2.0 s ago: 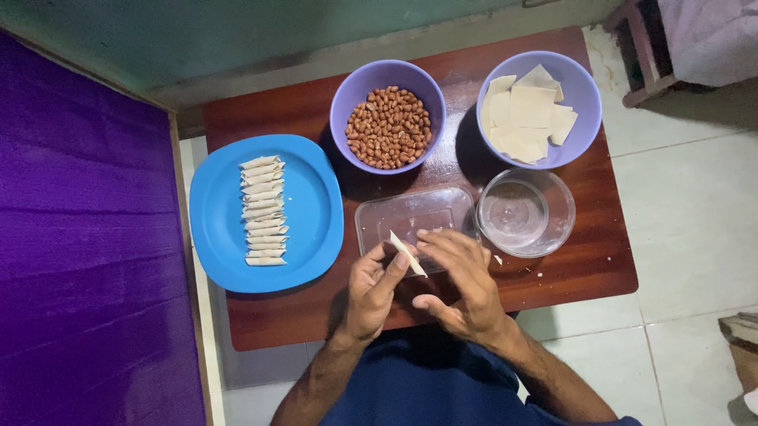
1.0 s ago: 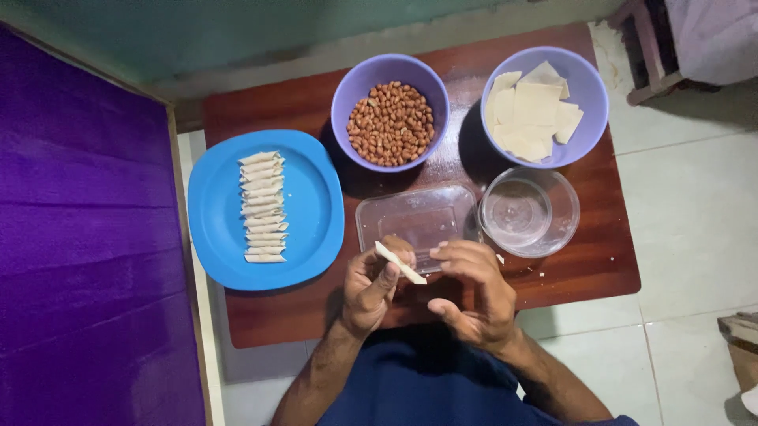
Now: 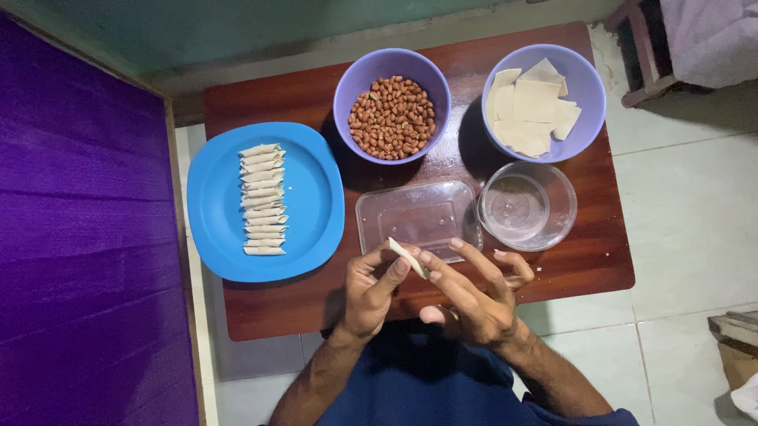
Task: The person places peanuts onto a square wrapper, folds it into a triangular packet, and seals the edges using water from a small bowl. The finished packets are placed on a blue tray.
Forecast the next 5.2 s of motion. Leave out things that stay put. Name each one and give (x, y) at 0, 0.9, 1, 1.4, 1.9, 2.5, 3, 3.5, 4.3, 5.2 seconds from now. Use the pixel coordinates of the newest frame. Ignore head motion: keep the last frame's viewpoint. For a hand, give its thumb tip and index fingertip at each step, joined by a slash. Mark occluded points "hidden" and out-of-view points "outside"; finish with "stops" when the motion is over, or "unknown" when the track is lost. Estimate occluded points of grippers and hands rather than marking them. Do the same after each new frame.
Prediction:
rolled cream-colored pastry wrapper: (407, 258) (404, 254) (405, 253) (403, 252) (402, 252) (402, 253) (395, 261) (393, 269) (402, 259) (405, 254)
left hand: (406, 259)/(417, 256) (403, 256)/(414, 254) (404, 257)/(415, 257) (409, 260)/(417, 261) (408, 259)/(417, 256) (402, 256)/(410, 250) (405, 266)/(405, 260) (399, 272)/(397, 269) (409, 269)/(415, 255) (406, 259)/(394, 216)
right hand: (418, 322)/(430, 276) (422, 322)/(428, 277) (415, 323)/(422, 274) (417, 321)/(417, 264) (415, 317)/(419, 260) (416, 314)/(420, 262) (434, 301)/(430, 252) (429, 297)/(426, 251) (416, 323)/(418, 271) (483, 240)/(509, 210)

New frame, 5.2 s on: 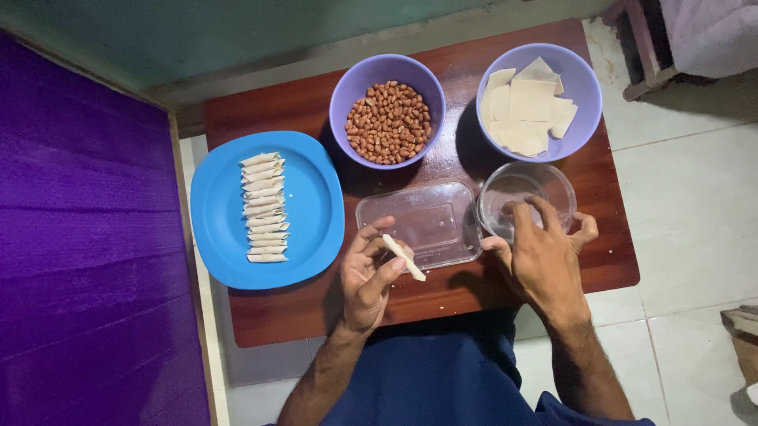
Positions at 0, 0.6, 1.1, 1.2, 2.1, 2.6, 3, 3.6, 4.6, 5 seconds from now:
left hand: (404, 263)/(392, 221) (409, 260)/(388, 226) (408, 264)/(383, 228) (404, 263)/(381, 227) (404, 258)/(379, 243) (407, 263)/(379, 245) (409, 267)/(380, 244) (412, 274)/(385, 246) (407, 266)/(379, 249) (410, 273)/(382, 252)
right hand: (482, 241)/(508, 210) (445, 286)/(443, 268) (417, 281)/(422, 271) (419, 282)/(424, 272) (417, 266)/(400, 238) (410, 266)/(394, 239) (409, 270)/(392, 243) (414, 268)/(396, 252) (418, 261)/(396, 245) (418, 268)/(399, 251)

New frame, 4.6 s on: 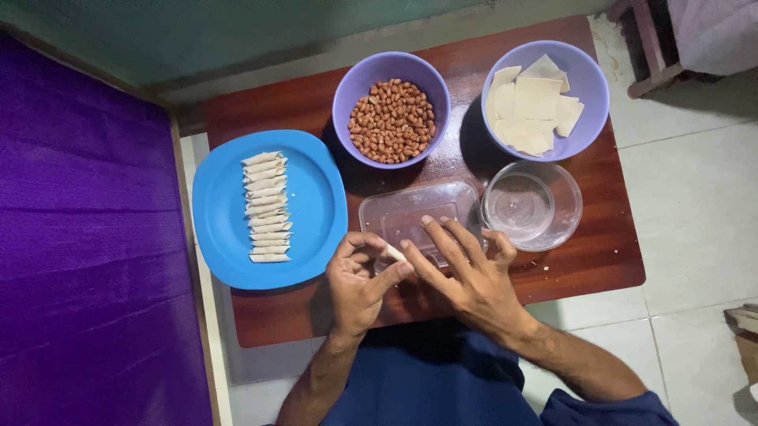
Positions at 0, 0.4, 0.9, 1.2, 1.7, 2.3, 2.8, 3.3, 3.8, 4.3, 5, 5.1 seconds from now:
rolled cream-colored pastry wrapper: (403, 259) (402, 263) (406, 260) (410, 262) (406, 260) (399, 257) (397, 263) (397, 266) (399, 273) (403, 281) (404, 292) (403, 294)
left hand: (412, 267)/(383, 249) (415, 273)/(386, 252) (413, 266)/(386, 246) (411, 268)/(386, 248) (405, 267)/(383, 249) (406, 263)/(381, 253) (412, 270)/(388, 249) (407, 274)/(387, 253) (414, 284)/(403, 265) (415, 293)/(404, 282) (411, 313)/(405, 295) (407, 329)/(401, 302)
right hand: (423, 262)/(401, 246) (424, 269)/(404, 252) (433, 281)/(439, 262) (438, 282)/(421, 278) (432, 305)/(429, 273) (392, 294)/(397, 245) (402, 266)/(389, 253) (407, 273)/(396, 268) (407, 279)/(404, 274) (406, 287)/(410, 278) (414, 294)/(404, 285) (413, 295)/(405, 284)

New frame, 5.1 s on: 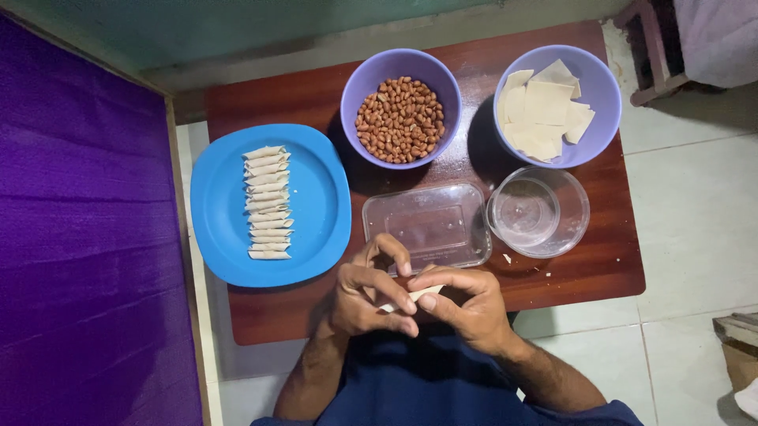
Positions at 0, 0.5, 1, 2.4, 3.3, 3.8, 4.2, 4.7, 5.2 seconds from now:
rolled cream-colored pastry wrapper: (411, 298) (419, 278) (418, 265) (415, 256) (406, 252) stops
left hand: (415, 335)/(410, 308) (412, 295)/(409, 266) (416, 266)/(421, 260) (414, 259)/(392, 226) (403, 256)/(385, 230) (404, 258)/(384, 229) (404, 258)/(386, 229) (405, 260)/(386, 236) (411, 262)/(389, 239)
right hand: (421, 300)/(412, 288) (422, 290)/(424, 272) (429, 285)/(432, 263) (499, 231)/(518, 223) (428, 274)/(433, 280) (429, 277)/(423, 278) (433, 274)/(426, 274) (421, 270)/(408, 241) (409, 273)/(403, 244)

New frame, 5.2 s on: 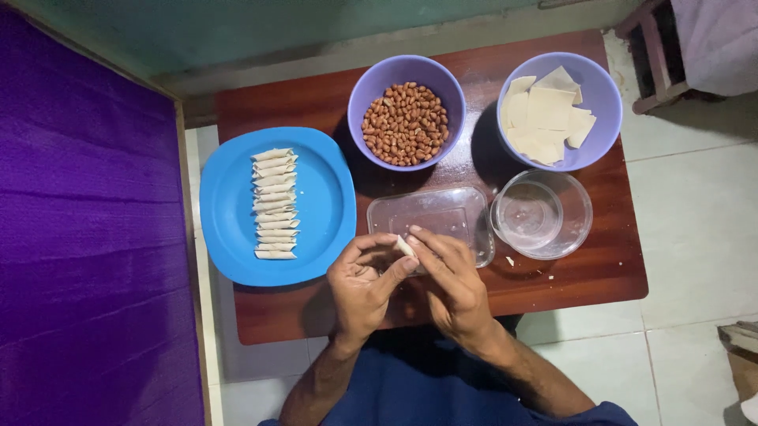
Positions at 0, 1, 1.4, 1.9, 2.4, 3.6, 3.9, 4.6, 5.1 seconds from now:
rolled cream-colored pastry wrapper: (410, 253) (405, 269) (409, 268) (417, 273) (428, 272) (423, 272) (425, 273) (422, 275) (427, 289)
left hand: (416, 260)/(394, 238) (420, 275)/(398, 255) (422, 279)/(414, 255) (424, 280)/(417, 271) (423, 277)/(423, 275) (425, 272)/(424, 264) (428, 277)/(424, 264) (425, 276)/(418, 269) (430, 290)/(420, 275)
right hand: (413, 270)/(408, 242) (419, 278)/(404, 259) (427, 274)/(413, 258) (426, 281)/(422, 268) (428, 279)/(428, 267) (430, 279)/(432, 270) (433, 276)/(431, 268) (429, 278)/(422, 269) (430, 304)/(424, 288)

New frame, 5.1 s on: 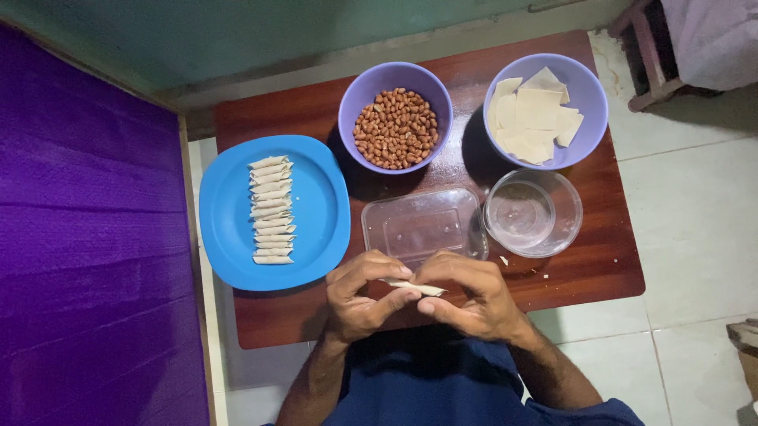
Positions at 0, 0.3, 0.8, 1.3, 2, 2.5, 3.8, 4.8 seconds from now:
rolled cream-colored pastry wrapper: (416, 288) (415, 293) (408, 262) (397, 258) (398, 271) (396, 269) (389, 262) (287, 282)
left hand: (419, 289)/(409, 274) (418, 295)/(407, 281) (402, 276)/(405, 268) (393, 262)/(405, 262) (401, 278)/(403, 272) (398, 276)/(400, 271) (392, 267)/(391, 265) (298, 285)/(288, 273)
right hand: (418, 302)/(413, 287) (409, 307)/(411, 294) (405, 267)/(411, 257) (393, 267)/(399, 257) (400, 296)/(405, 267) (401, 300)/(404, 270) (392, 299)/(394, 260) (294, 284)/(289, 282)

